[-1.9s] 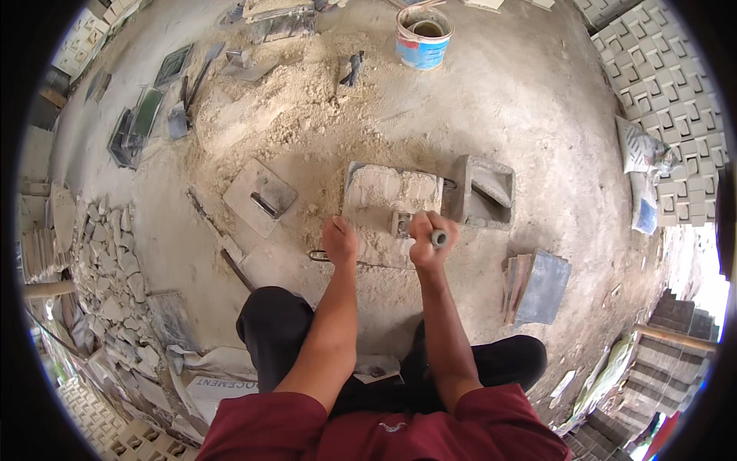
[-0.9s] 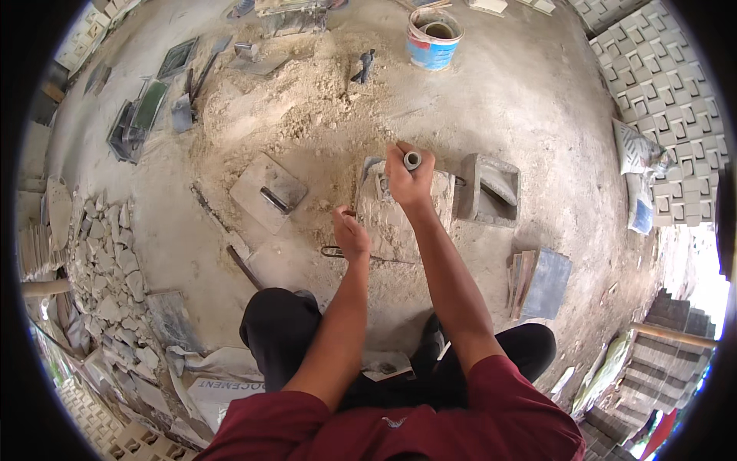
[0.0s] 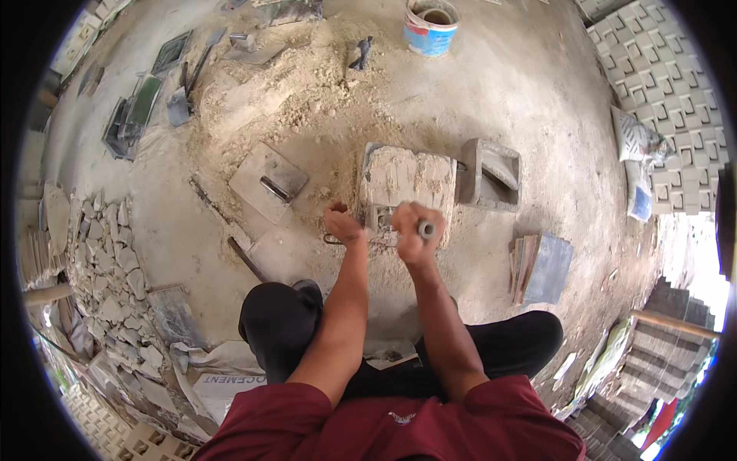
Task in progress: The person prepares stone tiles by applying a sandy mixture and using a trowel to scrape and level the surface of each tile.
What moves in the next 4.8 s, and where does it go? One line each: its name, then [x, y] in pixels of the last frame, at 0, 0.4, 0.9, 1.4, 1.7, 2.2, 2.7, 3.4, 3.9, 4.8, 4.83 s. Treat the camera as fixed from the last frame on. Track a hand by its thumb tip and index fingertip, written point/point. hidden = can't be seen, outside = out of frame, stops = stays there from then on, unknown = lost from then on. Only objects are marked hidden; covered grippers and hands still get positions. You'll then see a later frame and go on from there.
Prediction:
metal tamping hammer with pipe handle: [396, 222] [418, 237] [433, 267] [348, 277] [334, 248] [322, 251] stops
square plastering float with black handle: [269, 183] [269, 183] [269, 183] [269, 183] [269, 183] [271, 179] [339, 183] [411, 172] [415, 203] [404, 200] [404, 196]
left hand: [332, 208]/[340, 202] [342, 204]/[350, 203] [337, 216]/[332, 213] [294, 237]/[291, 233] [260, 234]/[271, 228] [249, 233]/[259, 224] [298, 201]/[305, 196] [317, 198]/[322, 189] [335, 192]/[326, 185] [394, 176]/[389, 155] [394, 170]/[389, 150]
right hand: [410, 209]/[408, 227] [428, 219]/[423, 236] [455, 215]/[439, 233] [321, 258]/[330, 261] [291, 238]/[305, 234] [273, 182]/[282, 166] [345, 171]/[359, 173] [409, 163]/[420, 173] [414, 189]/[429, 186] [395, 196]/[409, 194] [395, 192]/[410, 191]

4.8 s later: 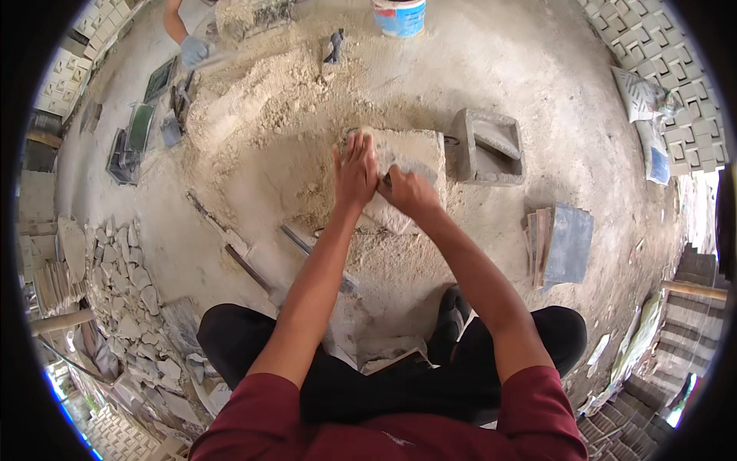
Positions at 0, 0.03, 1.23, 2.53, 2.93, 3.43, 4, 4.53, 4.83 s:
square plastering float with black handle: [389, 181] [388, 177] [415, 165] [426, 143] [382, 206] [373, 155] [402, 207] [422, 139] [404, 158]
left hand: [375, 157]/[369, 137] [374, 151]/[369, 132] [412, 150]/[399, 126] [419, 126]/[417, 103] [375, 189]/[368, 162] [363, 143]/[349, 119] [398, 193]/[388, 167] [418, 127]/[409, 102] [397, 144]/[389, 118]
right hand: [380, 178]/[397, 176] [379, 174]/[397, 172] [412, 167]/[426, 176] [422, 140]/[435, 153] [376, 206]/[391, 212] [364, 158]/[385, 167] [397, 212]/[415, 222] [418, 139]/[433, 150] [395, 158]/[409, 169]

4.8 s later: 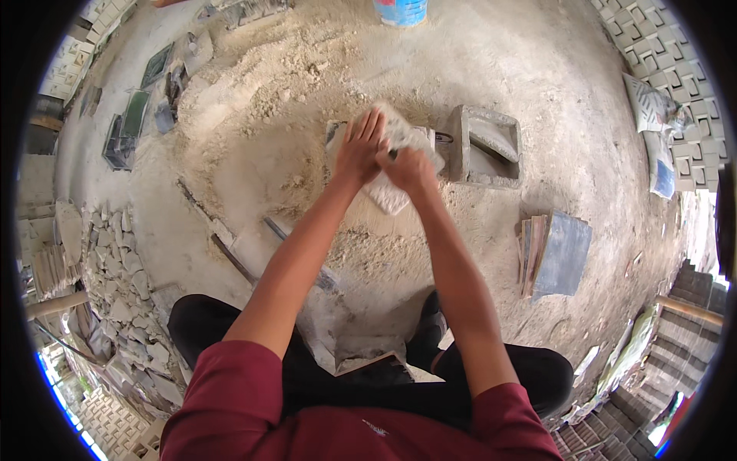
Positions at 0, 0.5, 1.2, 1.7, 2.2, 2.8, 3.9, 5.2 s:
square plastering float with black handle: [389, 158] [358, 203] [400, 228] [412, 132] [376, 219] [362, 131] [427, 241] [412, 215]
left hand: [385, 141]/[378, 113] [351, 189]/[336, 163] [400, 209]/[391, 180] [411, 114]/[407, 89] [373, 201]/[368, 173] [352, 119]/[341, 96] [404, 181]/[400, 157] [330, 159]/[325, 156]
right hand: [380, 156]/[396, 168] [353, 210]/[372, 213] [395, 229]/[412, 236] [407, 126]/[426, 141] [368, 221]/[386, 230] [350, 133]/[371, 137] [430, 238]/[433, 253] [410, 214]/[420, 228]

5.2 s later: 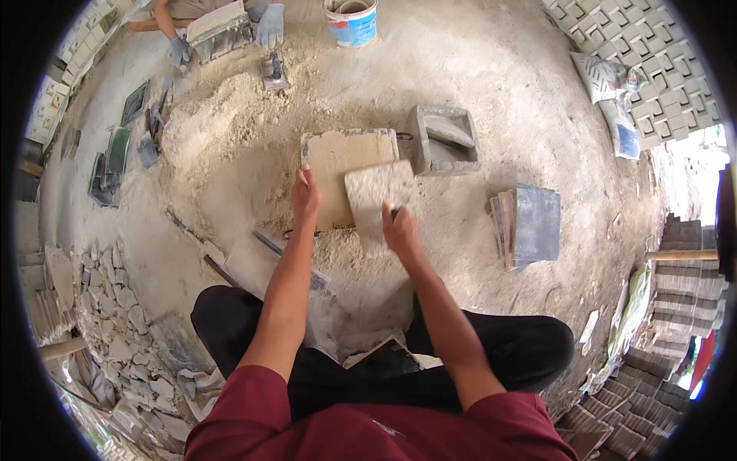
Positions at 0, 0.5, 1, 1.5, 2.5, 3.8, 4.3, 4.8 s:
square plastering float with black handle: [383, 205] [453, 209] [412, 220] [312, 219] [361, 149] [312, 217] [301, 246] [298, 137]
left hand: [304, 166]/[299, 167] [414, 223]/[409, 192] [294, 208]/[273, 190] [227, 209]/[213, 208] [280, 206]/[282, 196] [257, 215]/[257, 211] [270, 229]/[261, 250] [264, 138]/[255, 142]
right hand: [381, 203]/[393, 216] [460, 208]/[454, 227] [410, 220]/[418, 230] [315, 226]/[327, 231] [357, 157]/[373, 160] [308, 230]/[326, 226] [294, 255]/[309, 250] [295, 134]/[310, 140]

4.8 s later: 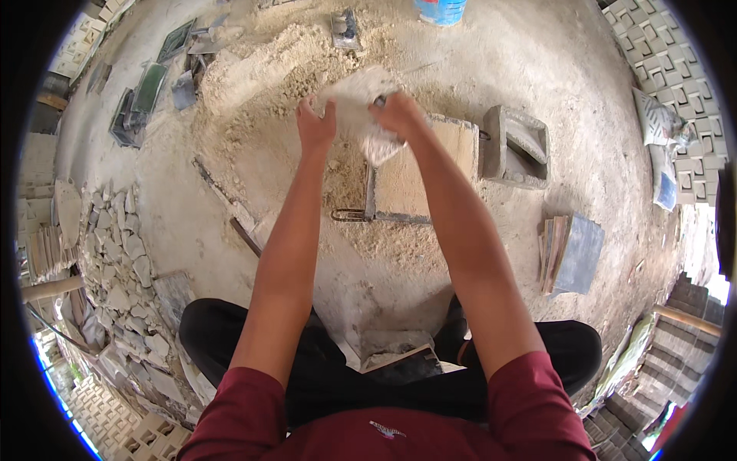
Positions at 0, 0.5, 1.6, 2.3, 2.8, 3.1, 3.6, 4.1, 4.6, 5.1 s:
square plastering float with black handle: [368, 111] [367, 115] [404, 191] [409, 129] [425, 224] [440, 198] [441, 174] [419, 188] [408, 154] [387, 201]
left hand: [330, 103]/[316, 105] [342, 159]/[351, 162] [387, 173]/[376, 148] [399, 112]/[385, 88] [418, 210]/[408, 180] [436, 181]/[431, 152] [437, 154]/[435, 124] [414, 165]/[414, 134] [399, 134]/[389, 104] [382, 187]/[367, 156]
right hand: [367, 107]/[380, 117] [371, 107]/[383, 118] [401, 198]/[414, 205] [405, 126]/[417, 137] [422, 228]/[431, 237] [437, 199]/[444, 214] [439, 164]/[443, 186] [413, 194]/[425, 199] [401, 155]/[414, 162] [385, 211]/[400, 212]

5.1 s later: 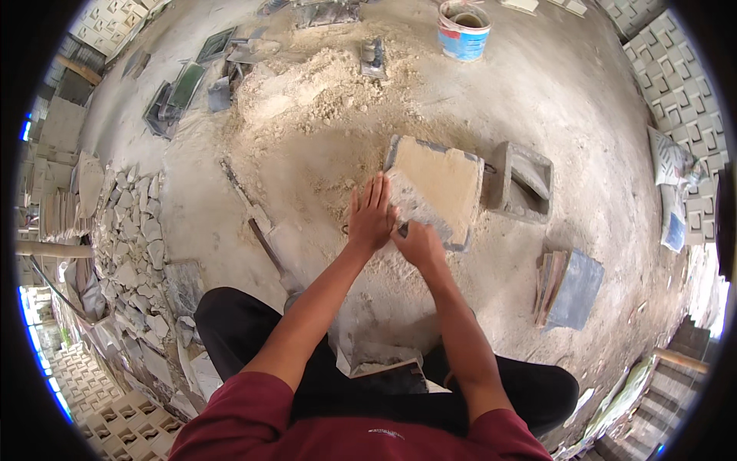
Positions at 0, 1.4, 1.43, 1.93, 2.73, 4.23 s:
square plastering float with black handle: [398, 221] [462, 166] [463, 165] [445, 250] [455, 181] [427, 228]
left hand: [396, 208]/[385, 178] [454, 146]/[446, 120] [454, 147]/[446, 120] [449, 232]/[446, 202] [456, 163]/[448, 134] unknown
right hand: [395, 230]/[409, 233] [459, 160]/[470, 176] [459, 161]/[470, 177] [445, 251]/[454, 258] [454, 179]/[466, 189] [426, 234]/[438, 238]

